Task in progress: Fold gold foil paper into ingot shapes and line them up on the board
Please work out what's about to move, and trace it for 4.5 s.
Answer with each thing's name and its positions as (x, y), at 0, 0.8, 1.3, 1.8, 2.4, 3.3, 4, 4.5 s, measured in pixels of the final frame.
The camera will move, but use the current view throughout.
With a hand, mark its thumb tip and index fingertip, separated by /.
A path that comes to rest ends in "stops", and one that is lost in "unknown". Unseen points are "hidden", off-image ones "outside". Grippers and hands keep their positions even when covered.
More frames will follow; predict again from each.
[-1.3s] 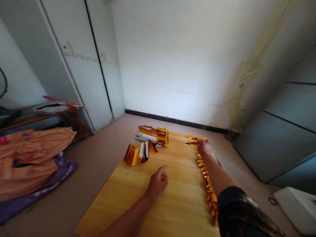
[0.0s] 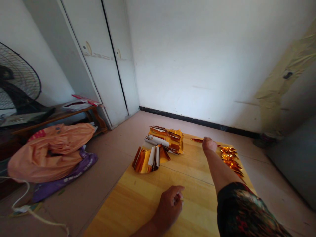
gold foil sheet with white back: hidden hidden hidden hidden (149, 154) (171, 165) (179, 187) (181, 184)
left hand: (179, 202)/(185, 191) (175, 189)/(178, 186) (154, 165)/(151, 162) unknown
right hand: (206, 140)/(204, 141) (179, 157)/(177, 158) (165, 169)/(162, 167) (171, 201)/(167, 204) (170, 201)/(167, 203) (181, 189)/(175, 184) (196, 186)/(188, 176) (196, 186)/(192, 177)

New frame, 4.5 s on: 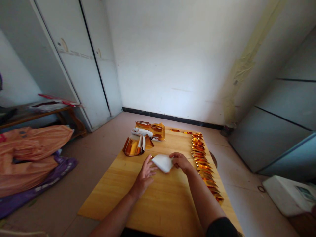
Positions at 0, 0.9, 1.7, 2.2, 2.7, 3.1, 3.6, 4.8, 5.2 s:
gold foil sheet with white back: (163, 163) (165, 170) (165, 169) (165, 165) (164, 163) stops
left hand: (154, 176)/(152, 156) (155, 173)/(157, 169) (157, 178)/(162, 177) (158, 166)/(158, 171) (159, 160)/(158, 154) (159, 161)/(158, 156) (161, 161)/(157, 157) (162, 174)/(167, 170) (161, 173)/(166, 169)
right hand: (173, 161)/(171, 157) (174, 163)/(170, 159) (169, 162)/(168, 162) (170, 174)/(167, 169) (169, 159)/(169, 161) (169, 160)/(170, 159) (168, 163)/(169, 162) (174, 161)/(172, 160) (167, 167)/(165, 167)

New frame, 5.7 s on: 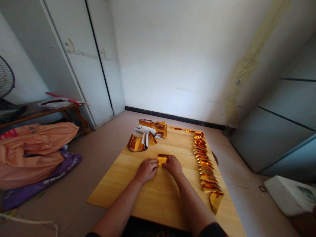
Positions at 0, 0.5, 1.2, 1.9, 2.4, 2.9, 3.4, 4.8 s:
left hand: (156, 167)/(160, 168) (156, 167)/(160, 168) (161, 165)/(162, 165) (162, 160)/(162, 162) (160, 156)/(162, 155) (160, 156)/(162, 154) (161, 157)/(162, 159) (157, 159)/(162, 159)
right hand: (164, 164)/(166, 163) (168, 167)/(169, 164) (179, 164)/(176, 165) (172, 162)/(169, 163) (171, 157)/(171, 158) (171, 158)/(171, 159) (171, 158)/(170, 160) (177, 162)/(173, 161)

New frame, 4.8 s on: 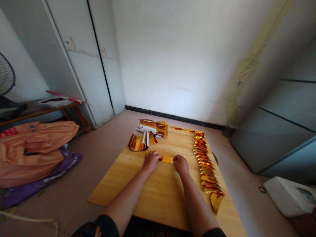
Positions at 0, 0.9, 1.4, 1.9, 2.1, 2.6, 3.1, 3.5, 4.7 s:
right hand: (177, 162)/(173, 160) (173, 162)/(172, 158) (175, 163)/(172, 163) (175, 163)/(172, 163) (175, 164)/(171, 158) (172, 164)/(168, 159) (168, 164)/(166, 163) (171, 162)/(169, 163) (175, 159)/(176, 162)

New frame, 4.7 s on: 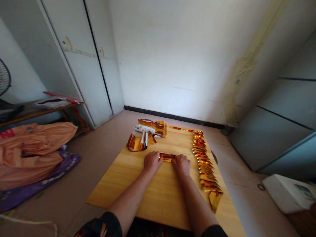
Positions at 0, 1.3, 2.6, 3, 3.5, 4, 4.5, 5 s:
gold foil sheet with white back: (167, 157) (166, 157) (166, 159) (166, 161) (166, 160) (166, 160) (166, 161) (166, 164)
left hand: (159, 157)/(158, 158) (161, 160)/(162, 158) (158, 161)/(160, 163) (160, 163)/(160, 164) (160, 163)/(160, 155) (159, 163)/(162, 156) (155, 166)/(161, 164) (159, 171)/(160, 167)
right hand: (174, 159)/(175, 161) (170, 161)/(171, 160) (175, 162)/(171, 164) (175, 163)/(172, 164) (171, 164)/(175, 158) (173, 166)/(172, 165) (175, 169)/(171, 167) (175, 164)/(172, 161)

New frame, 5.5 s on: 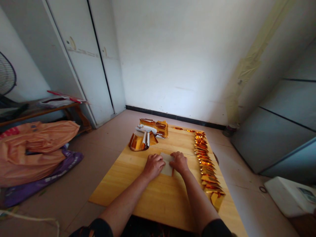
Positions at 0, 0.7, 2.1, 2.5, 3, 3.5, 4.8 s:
left hand: (164, 165)/(165, 166) (161, 167)/(164, 170) (160, 168)/(164, 168) (162, 171)/(165, 167) (164, 171)/(165, 169) (165, 173)/(164, 170) (164, 170)/(164, 172)
right hand: (173, 162)/(171, 156) (169, 166)/(166, 165) (177, 170)/(174, 168) (172, 174)/(168, 172) (171, 176)/(168, 171) (170, 170)/(169, 172) (169, 168)/(170, 169)

